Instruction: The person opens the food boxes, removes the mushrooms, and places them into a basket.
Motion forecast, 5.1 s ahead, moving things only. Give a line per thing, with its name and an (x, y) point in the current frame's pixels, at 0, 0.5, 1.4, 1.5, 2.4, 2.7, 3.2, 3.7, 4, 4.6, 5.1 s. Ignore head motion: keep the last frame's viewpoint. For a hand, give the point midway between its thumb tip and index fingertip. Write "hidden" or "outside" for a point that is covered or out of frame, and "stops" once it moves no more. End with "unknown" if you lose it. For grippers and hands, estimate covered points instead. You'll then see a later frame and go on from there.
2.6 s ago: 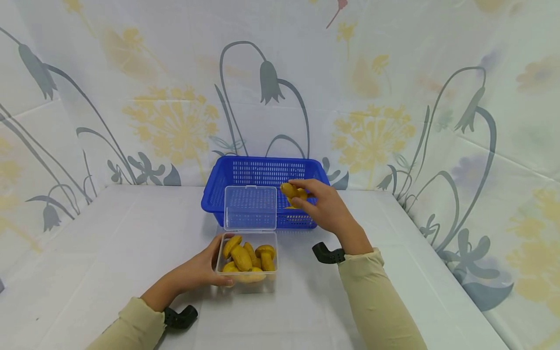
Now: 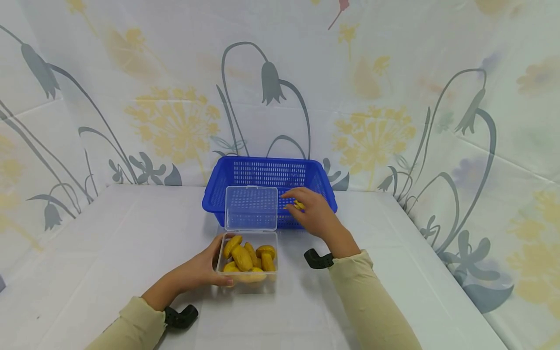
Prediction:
yellow mushroom: (238, 253) (238, 253) (238, 253) (238, 253) (238, 253) (237, 252) (237, 251) (238, 251) (239, 250) (240, 247) (249, 233)
right hand: (287, 203) (277, 208) (256, 232) (255, 234) (245, 253) (244, 259) (241, 260) (245, 258) (248, 252) (252, 244) (260, 231)

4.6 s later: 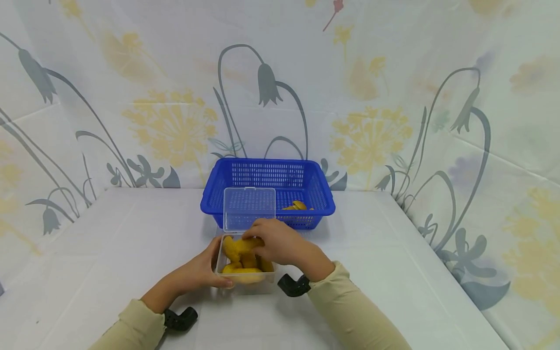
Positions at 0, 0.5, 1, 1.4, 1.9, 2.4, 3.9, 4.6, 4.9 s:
yellow mushroom: (239, 248) (247, 234) (259, 215) (267, 207) (278, 197) (287, 191) (281, 192) stops
right hand: (250, 245) (258, 232) (271, 214) (280, 204) (291, 195) (299, 191) (304, 196) (291, 202) (284, 205)

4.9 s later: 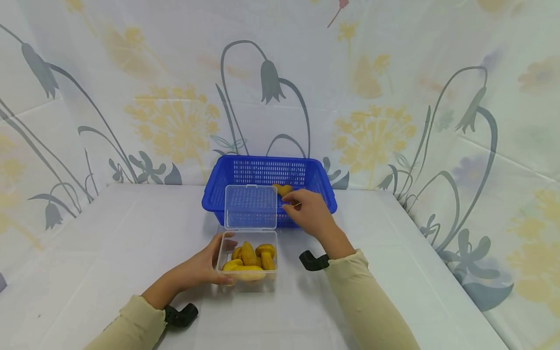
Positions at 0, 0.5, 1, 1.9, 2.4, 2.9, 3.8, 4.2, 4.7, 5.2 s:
right hand: (286, 203) (275, 210) (264, 221) (252, 236) (248, 241) (246, 246) (244, 252) (246, 251) (250, 249) (252, 247)

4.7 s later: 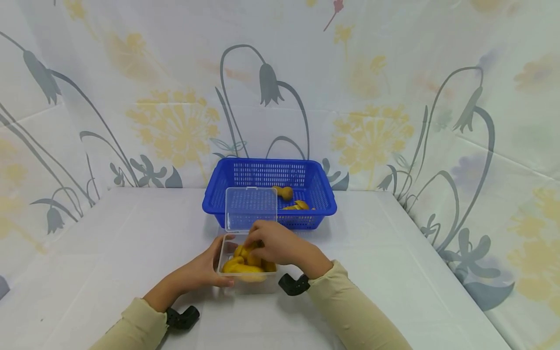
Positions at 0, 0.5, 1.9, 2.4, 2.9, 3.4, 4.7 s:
yellow mushroom: (253, 264) (253, 263) (257, 246) (264, 226) (278, 205) (291, 193) (293, 195)
right hand: (250, 251) (252, 248) (261, 234) (272, 218) (292, 197) (305, 187) (306, 190)

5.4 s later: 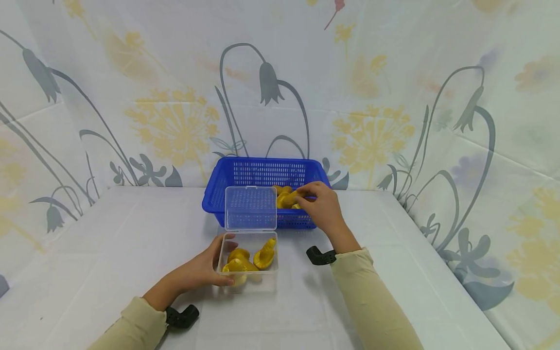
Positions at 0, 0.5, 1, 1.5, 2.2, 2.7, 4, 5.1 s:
right hand: (298, 195) (294, 199) (288, 200) (283, 202) (270, 219) (269, 231) (267, 244) (265, 239)

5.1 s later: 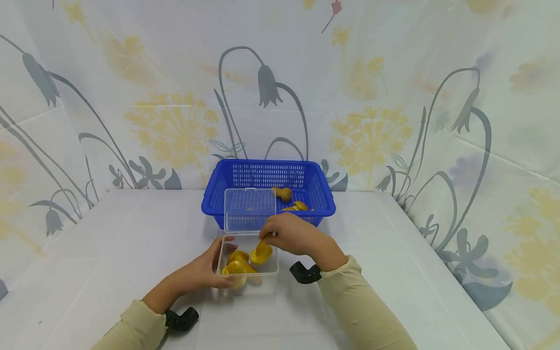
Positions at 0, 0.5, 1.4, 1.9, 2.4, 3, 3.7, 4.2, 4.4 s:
yellow mushroom: (262, 252) (262, 248) (268, 238) (275, 228) (283, 216) (291, 205) (292, 195) stops
right hand: (265, 241) (265, 237) (273, 224) (281, 214) (292, 203) (301, 193) (308, 187) stops

